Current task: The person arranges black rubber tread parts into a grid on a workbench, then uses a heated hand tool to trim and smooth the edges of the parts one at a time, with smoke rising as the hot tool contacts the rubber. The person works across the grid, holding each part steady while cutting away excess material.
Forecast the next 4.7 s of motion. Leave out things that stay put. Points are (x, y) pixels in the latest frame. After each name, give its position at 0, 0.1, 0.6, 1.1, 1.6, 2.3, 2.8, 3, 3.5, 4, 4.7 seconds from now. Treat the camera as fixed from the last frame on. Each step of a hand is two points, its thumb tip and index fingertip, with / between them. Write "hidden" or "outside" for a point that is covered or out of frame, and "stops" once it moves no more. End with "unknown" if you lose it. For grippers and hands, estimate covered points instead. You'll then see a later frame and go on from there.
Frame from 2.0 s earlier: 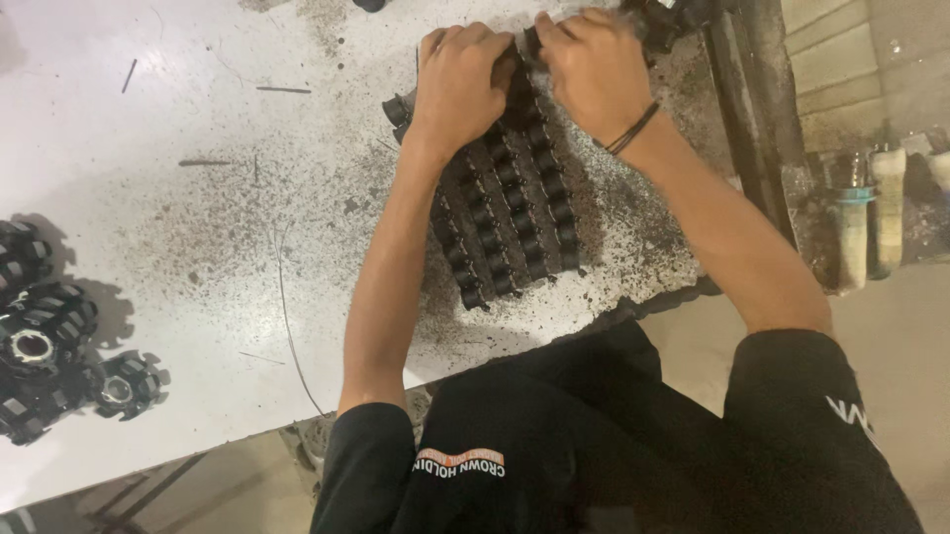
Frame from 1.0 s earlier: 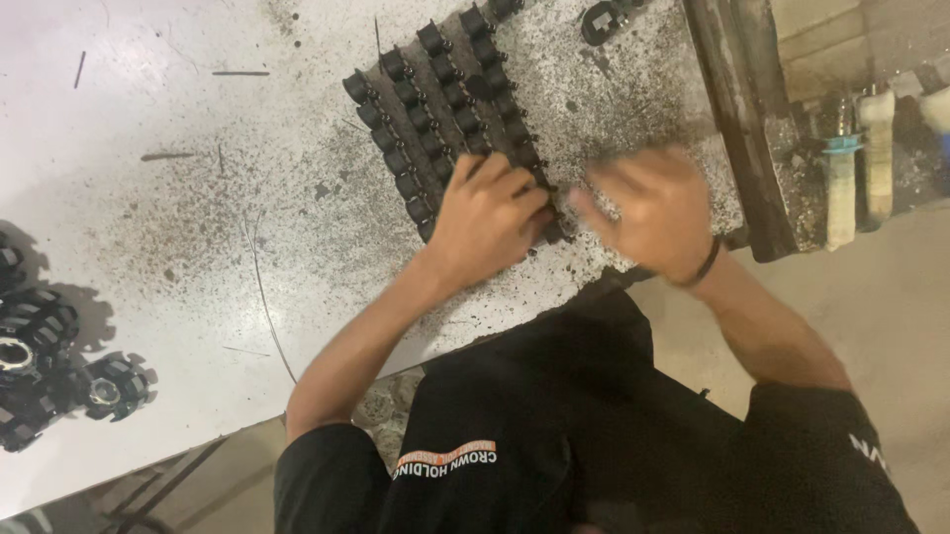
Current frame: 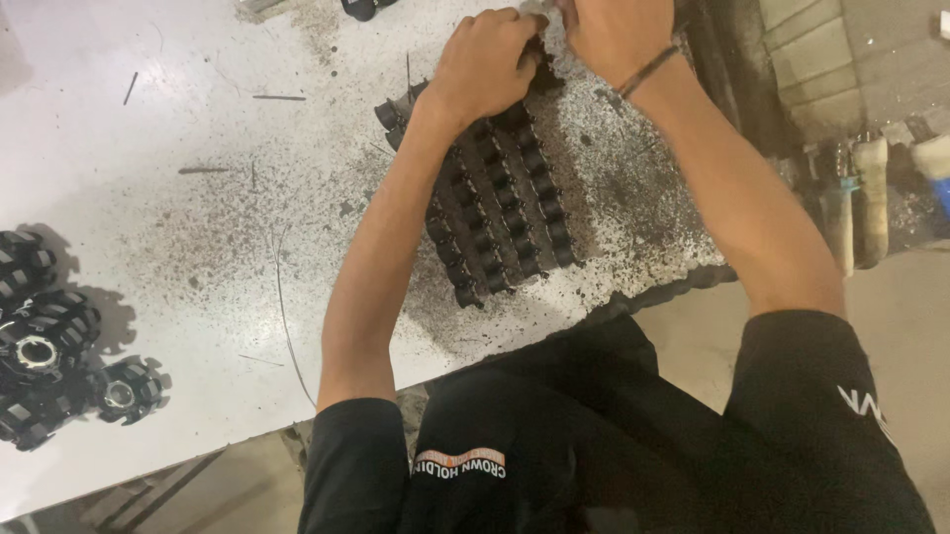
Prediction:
small black coil: hidden hidden (554, 102) (544, 90) (541, 87) (543, 96) stops
small black coil: hidden hidden hidden (582, 42) (574, 94) (552, 119) stops
small black coil: hidden hidden hidden hidden hidden hidden hidden (635, 76) (570, 173) stops
small black coil: hidden hidden hidden hidden hidden hidden hidden hidden hidden (614, 109) (574, 198)
left hand: (540, 55)/(546, 25) (543, 66)/(547, 30) (546, 83)/(554, 49) (543, 111)/(549, 53) (544, 111)/(553, 37) (545, 129)/(552, 41) (547, 139)/(548, 45) (553, 151)/(550, 28) (555, 164)/(542, 40) (558, 192)/(568, 50) (560, 184)/(564, 42)

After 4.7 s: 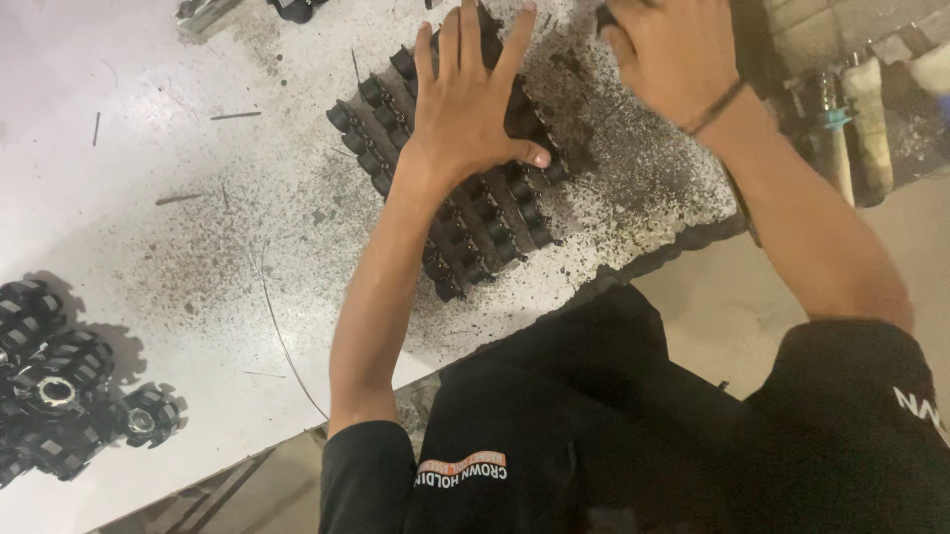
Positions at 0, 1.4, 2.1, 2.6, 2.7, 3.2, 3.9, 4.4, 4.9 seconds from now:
soldering iron with blue and cream handle: hidden hidden hidden hidden hidden hidden outside outside (796, 245)
thin solder wire: (278, 329) (278, 329) (278, 329) (278, 329) (278, 329) (314, 349) (385, 394) (647, 309) (739, 274)
small black coil: (607, 19) hidden (560, 192) stops
small black coil: hidden (618, 76) (577, 217) stops
left hand: (544, 157)/(522, 6) (559, 213)/(561, 199) (518, 92)/(512, 86) (388, 76)/(373, 46) (329, 123)/(302, 99) (259, 248)/(261, 244) (410, 414)/(384, 383) (622, 306)/(631, 298) (699, 299)/(708, 293)
right hand: (617, 31)/(622, 20) (618, 125)/(627, 91) (582, 231)/(587, 209) (600, 231)/(602, 199) (611, 225)/(618, 197) (660, 209)/(666, 195) (947, 129)/outside outside (774, 258)/(825, 255)

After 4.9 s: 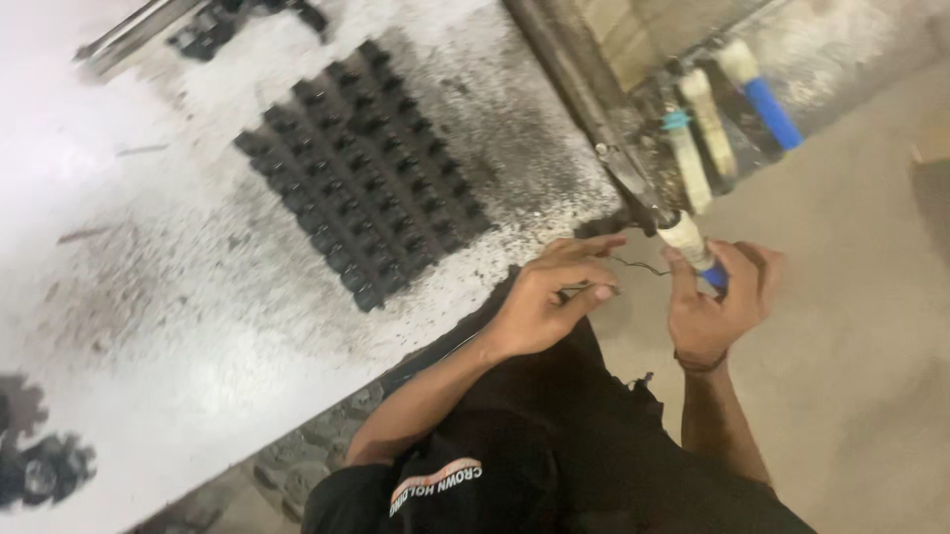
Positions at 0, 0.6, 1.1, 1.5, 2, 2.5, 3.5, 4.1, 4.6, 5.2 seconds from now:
soldering iron with blue and cream handle: (683, 237) (640, 233) (648, 274) (644, 267) (670, 245) (648, 242) (639, 215) (645, 199) (625, 193) (648, 200)
thin solder wire: (631, 264) (492, 262) (392, 341) (399, 347) (401, 337) (403, 327) (479, 199) hidden hidden (423, 171)
left hand: (604, 291)/(610, 284) (481, 264)/(490, 241) (479, 264)/(484, 238) (492, 269)/(494, 241) (448, 246)/(443, 228) (480, 252)/(483, 224) (464, 231)/(472, 206) (423, 202)/(428, 177) (458, 207)/(467, 186) (418, 199)/(420, 183)
right hand: (669, 252)/(705, 243) (703, 245)/(636, 205) (639, 273)/(642, 248) (632, 260)/(640, 241) (654, 239)/(664, 219) (641, 233)/(651, 213) (633, 211)/(652, 190) (633, 189)/(651, 168) (614, 187)/(638, 165) (635, 192)/(657, 169)

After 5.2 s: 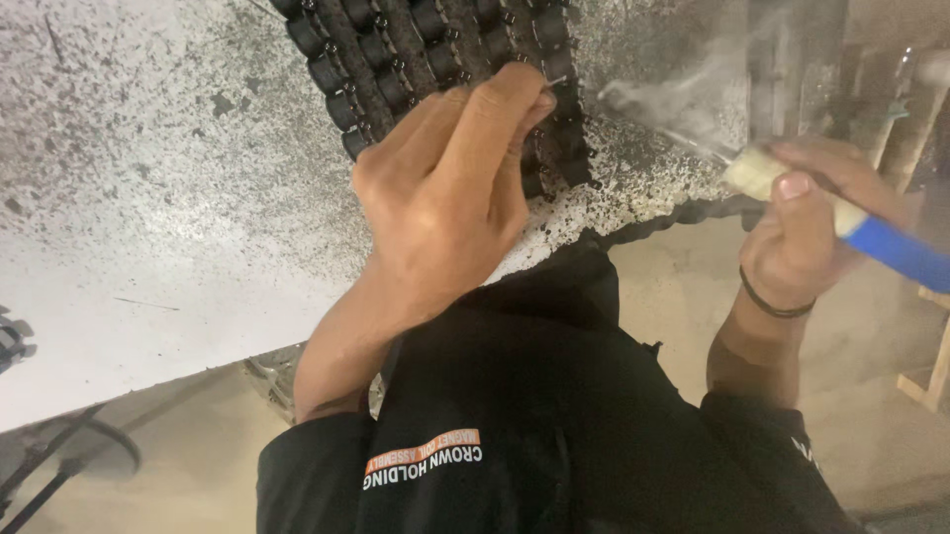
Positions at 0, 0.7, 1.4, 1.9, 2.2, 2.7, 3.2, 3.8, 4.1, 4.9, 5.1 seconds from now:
soldering iron with blue and cream handle: (794, 190) (830, 195) (778, 130) (768, 129) (763, 135) (784, 104) (763, 90) (786, 55) (778, 33) outside outside
thin solder wire: (555, 83) (560, 122) (412, 284) (413, 285) (425, 282) (404, 276) (404, 282) (405, 266) (414, 270) (379, 261) hidden
left hand: (519, 114)/(537, 97) (492, 152)/(530, 106) (538, 77)/(557, 49) (538, 87)/(554, 58) (534, 67)/(556, 38) (510, 35)/outside (525, 32)/(541, 11) outside outside outside unknown
right hand: (783, 174)/(829, 153) (837, 186)/(863, 164) (770, 117)/(804, 97) (731, 130)/(741, 96) (748, 132)/(763, 99) (778, 93)/(815, 69) (727, 77)/(750, 49) (776, 43)/(823, 5) (771, 24)/outside outside outside

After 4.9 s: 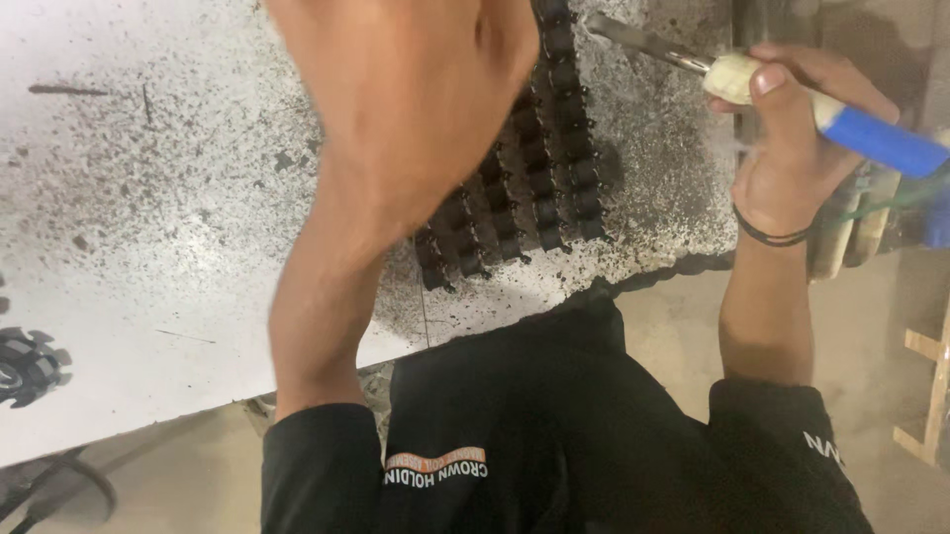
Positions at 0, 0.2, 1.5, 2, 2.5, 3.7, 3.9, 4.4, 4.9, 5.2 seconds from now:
soldering iron with blue and cream handle: (772, 93) (766, 90) (774, 47) (764, 26) outside outside (715, 77) (705, 74) (706, 52) (716, 122)
thin solder wire: (425, 304) hidden hidden hidden hidden (430, 275) (408, 306) (413, 314) (410, 330) (395, 337)
right hand: (772, 73)/(792, 52) (766, 78)/(777, 56) (772, 28)/outside (748, 18)/outside outside (699, 9)/outside (710, 51)/(718, 23) (683, 66)/(690, 39) (685, 48)/(696, 21) (707, 99)/(714, 73)

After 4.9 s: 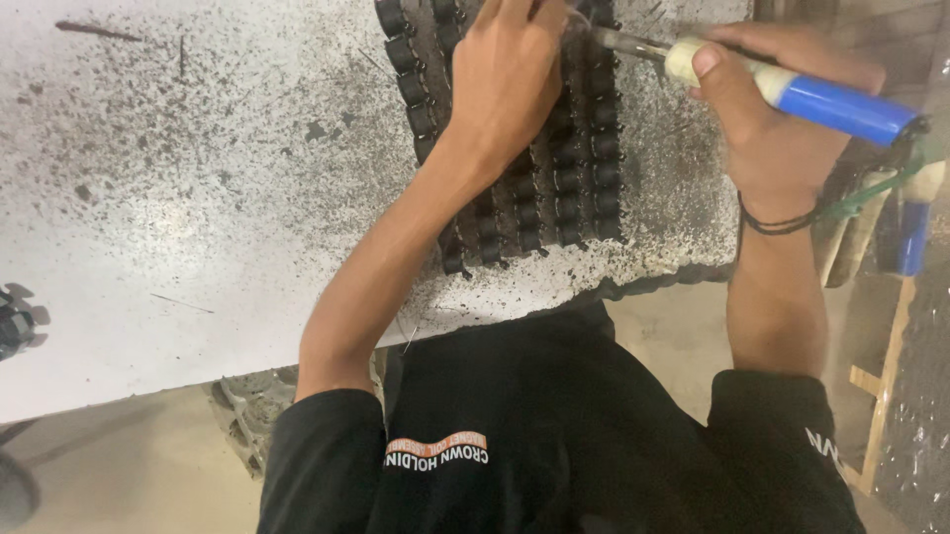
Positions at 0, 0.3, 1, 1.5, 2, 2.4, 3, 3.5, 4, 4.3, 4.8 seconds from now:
soldering iron with blue and cream handle: (735, 74) (735, 140) (724, 131) (729, 179) (726, 138) (729, 134) (765, 150) (724, 176) (737, 171) (730, 217) (715, 214)
thin solder wire: (416, 319) (402, 324) (411, 318) (409, 325) (416, 307) (412, 314) (407, 314) (401, 342) (400, 342) hidden hidden
left hand: (536, 38)/(557, 7) (511, 72)/(535, 39) (543, 90)/(558, 71) (526, 109)/(544, 86) (533, 95)/(545, 75) (534, 93)/(545, 75) (527, 81)/(537, 59) (545, 122)/(556, 106) (543, 107)/(550, 94) (538, 144)/(549, 123) (547, 156)/(556, 141)
right hand: (717, 68)/(728, 46) (731, 117)/(736, 96) (693, 112)/(710, 92) (722, 165)/(729, 142) (704, 128)/(716, 104) (712, 123)/(723, 100) (751, 136)/(757, 112) (710, 164)/(725, 143) (715, 157)/(728, 137) (723, 206)/(737, 183) (694, 198)/(712, 179)

